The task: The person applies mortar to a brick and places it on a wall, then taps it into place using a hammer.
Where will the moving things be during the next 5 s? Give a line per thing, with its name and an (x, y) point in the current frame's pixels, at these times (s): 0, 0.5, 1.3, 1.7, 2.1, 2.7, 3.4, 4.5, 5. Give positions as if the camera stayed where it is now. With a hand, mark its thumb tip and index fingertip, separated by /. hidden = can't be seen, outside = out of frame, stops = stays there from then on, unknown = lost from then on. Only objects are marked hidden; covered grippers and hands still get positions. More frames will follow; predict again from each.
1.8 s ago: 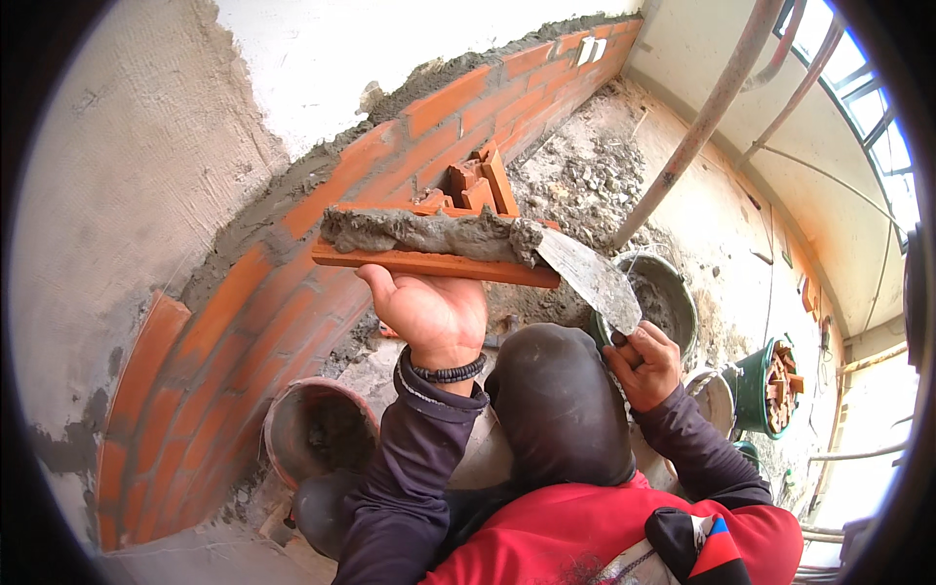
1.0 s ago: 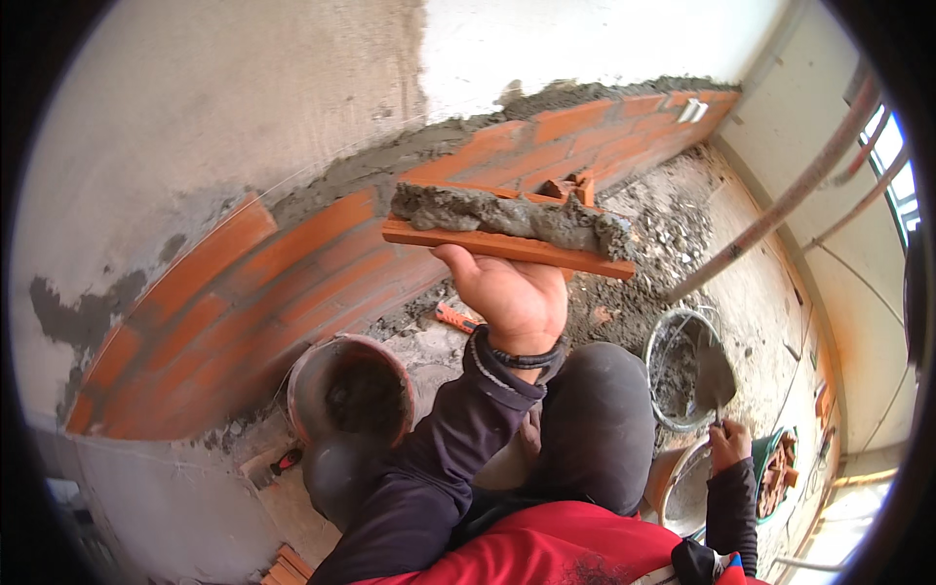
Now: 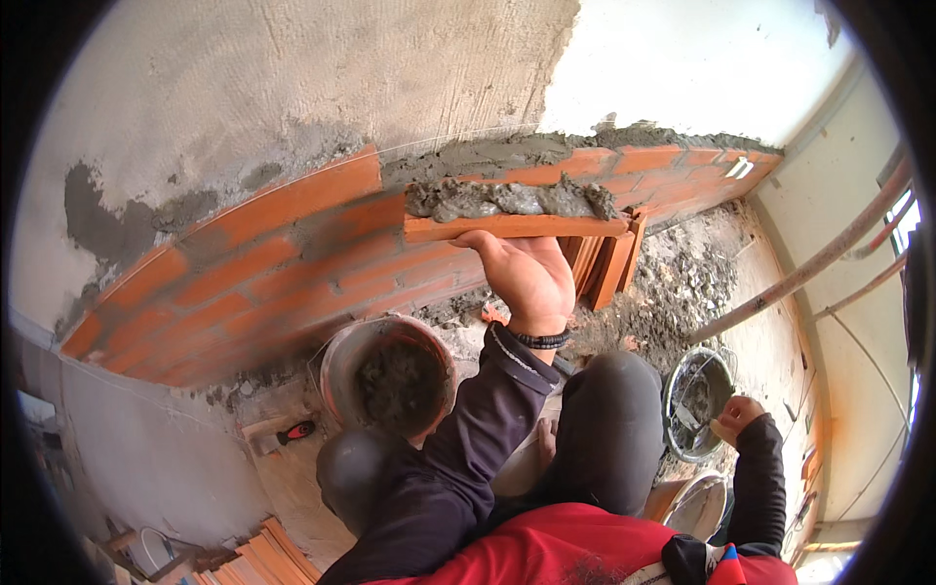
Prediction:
long orange brick: (515, 216) (516, 219) (511, 190) (512, 180) (503, 158) (496, 143) (491, 142) (481, 140) (479, 137)
trowel with wooden handle: (703, 415) (692, 454) hidden hidden hidden hidden hidden hidden hidden
left hand: (460, 227)/(468, 189) (454, 229)/(475, 184) (460, 207)/(488, 180) (465, 190)/(484, 169) (461, 156)/(469, 149) (452, 127)/(471, 155) (479, 128)/(461, 168) (527, 143)/(413, 147) (528, 146)/(410, 145)
right hand: (720, 421)/(727, 419) (749, 470)/(749, 467) (612, 127)/(608, 112) (618, 126)/(614, 97) (622, 140)/(628, 83) (596, 136)/(620, 88) (574, 126)/(611, 92) (569, 129)/(590, 108) (561, 128)/(576, 127)

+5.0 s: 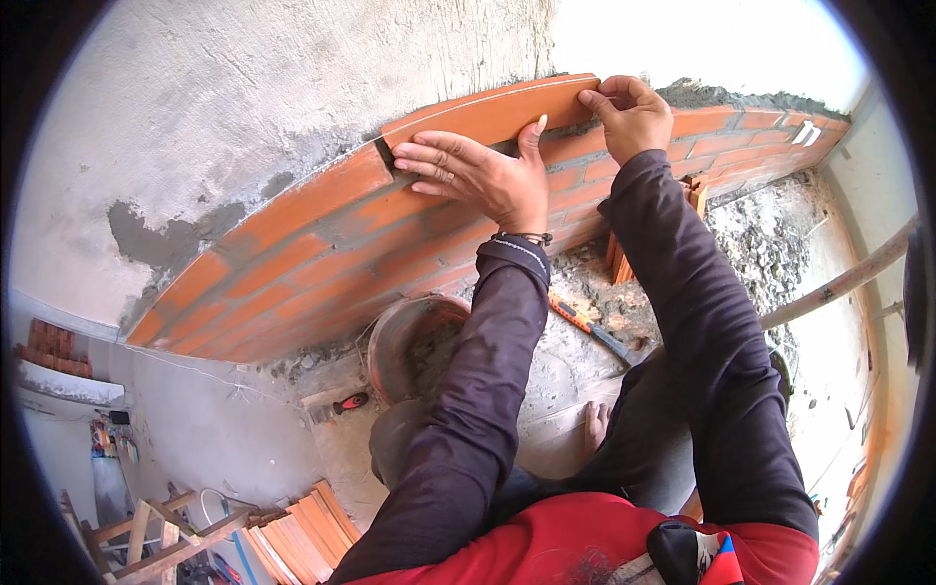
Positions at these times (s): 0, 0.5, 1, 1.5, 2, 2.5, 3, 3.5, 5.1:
orange and black claw hammer: (591, 329) (591, 329) (590, 322) (655, 322) (638, 179) (534, 179) (543, 181) (562, 183) (697, 184)
left hand: (541, 118)/(413, 136) (534, 120)/(418, 134) (526, 133)/(421, 134) (532, 138)/(426, 130) (561, 140)/(485, 113) (564, 143)/(488, 112) (563, 142)/(487, 114) (559, 146)/(486, 117) (502, 132)/(480, 98)
right hand: (582, 94)/(600, 91) (608, 240)/(610, 231) (623, 367)/(621, 360) (702, 350)/(712, 321) (801, 300)/(835, 237) (739, 262)/(806, 189) (730, 270)/(798, 197) (744, 273)/(810, 208) (780, 285)/(825, 252)

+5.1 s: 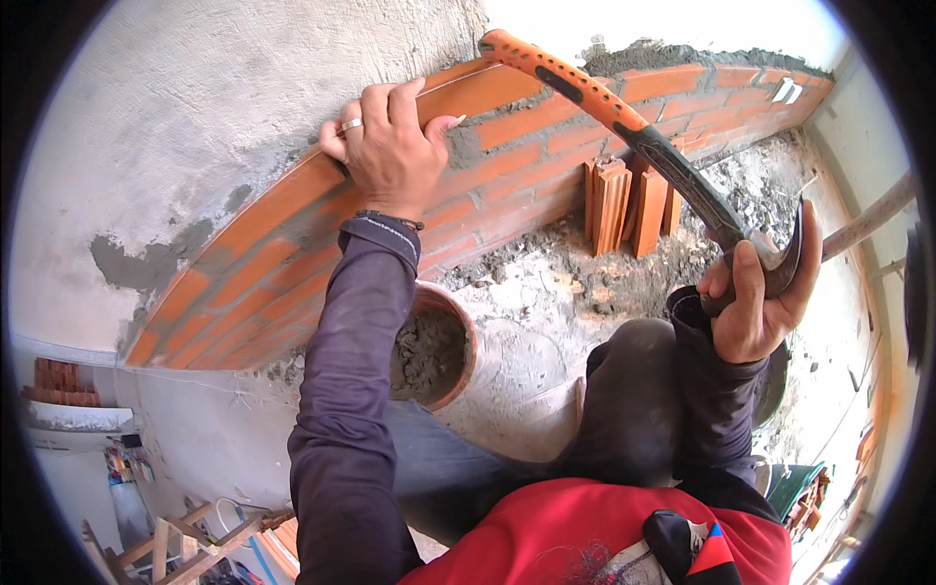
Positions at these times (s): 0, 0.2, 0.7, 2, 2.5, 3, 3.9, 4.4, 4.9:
long orange brick: (450, 97) (454, 97) (457, 90) (444, 100) (446, 98) (443, 103) (436, 109) (430, 112) (428, 117)
orange and black claw hammer: (646, 143) (647, 142) (677, 204) (629, 156) (578, 164) (610, 195) (538, 264) (540, 262) (541, 198)
left hand: (451, 115)/(423, 85) (451, 115)/(424, 87) (451, 114)/(421, 87) (420, 140)/(410, 102) (413, 140)/(407, 105) (409, 138)/(404, 103) (379, 143)/(382, 108) (376, 155)/(362, 118) (380, 150)/(363, 122)
right hand: (758, 249)/(810, 210) (754, 248)/(805, 205) (752, 299)/(779, 269) (748, 333)/(840, 289) (687, 318)/(788, 257) (705, 330)/(767, 278) (607, 352)/(641, 328) (624, 366)/(657, 345) (636, 323)/(701, 281)

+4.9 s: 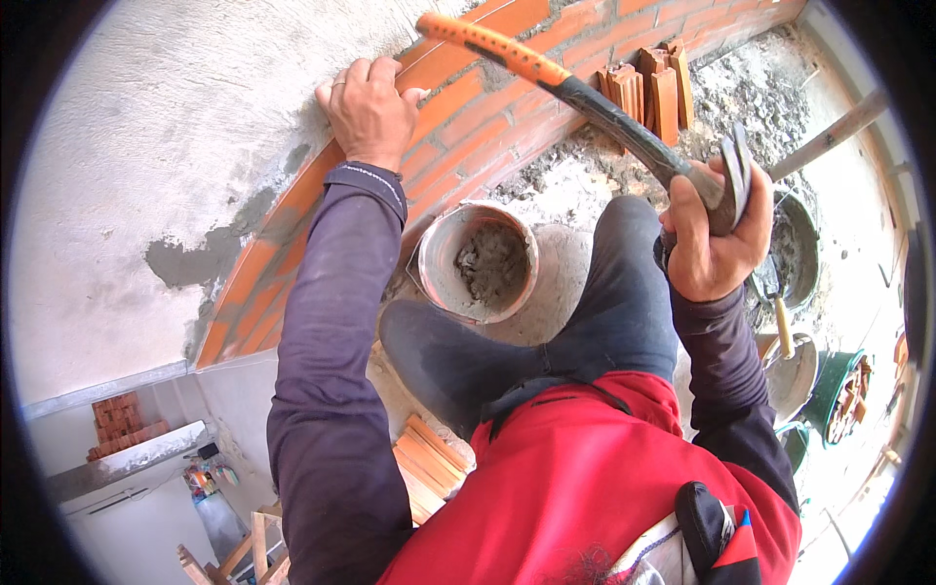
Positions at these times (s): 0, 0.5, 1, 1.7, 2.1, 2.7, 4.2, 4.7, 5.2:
orange and black claw hammer: (582, 98) (593, 84) (623, 73) (619, 73) (615, 82) (596, 150) (553, 113) (569, 104) (687, 87)
left hand: (417, 89)/(398, 68) (417, 89)/(400, 67) (421, 81)/(407, 62) (423, 79)/(408, 61) (425, 78)/(403, 61) (396, 121)/(377, 82) (405, 99)/(379, 86) stops
right hand: (677, 182)/(719, 147) (683, 170)/(723, 140) (710, 167)/(741, 145) (697, 159)/(731, 136) (681, 158)/(715, 135) (667, 213)/(686, 201) (643, 177)/(680, 139) (658, 173)/(689, 145) (734, 160)/(755, 152)

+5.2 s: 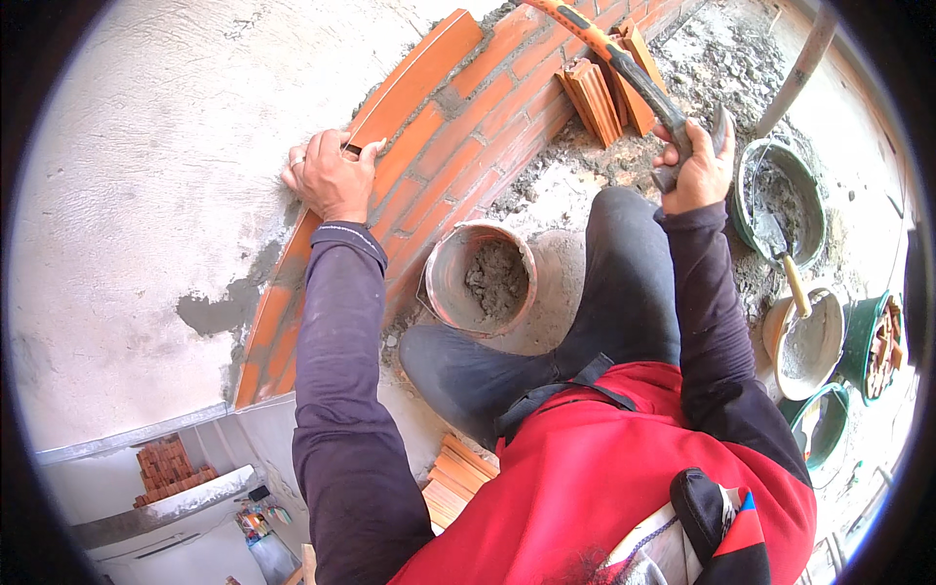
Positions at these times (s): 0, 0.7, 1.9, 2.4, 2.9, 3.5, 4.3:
orange and black claw hammer: (626, 66) (603, 86) (593, 77) (522, 144) (508, 102) (677, 167) (702, 283)
left hand: (376, 147)/(346, 141) (385, 135)/(357, 119) (391, 126)/(371, 110) (387, 133)/(364, 117) (388, 130)/(365, 115) (362, 169)/(330, 138) (281, 154)/(252, 129)
right hand: (690, 124)/(715, 111) (671, 138)/(696, 118) (671, 135)/(700, 114) (617, 184)/(648, 134) (617, 144)/(652, 84) (738, 215)/(737, 213) (697, 277)/(702, 282)

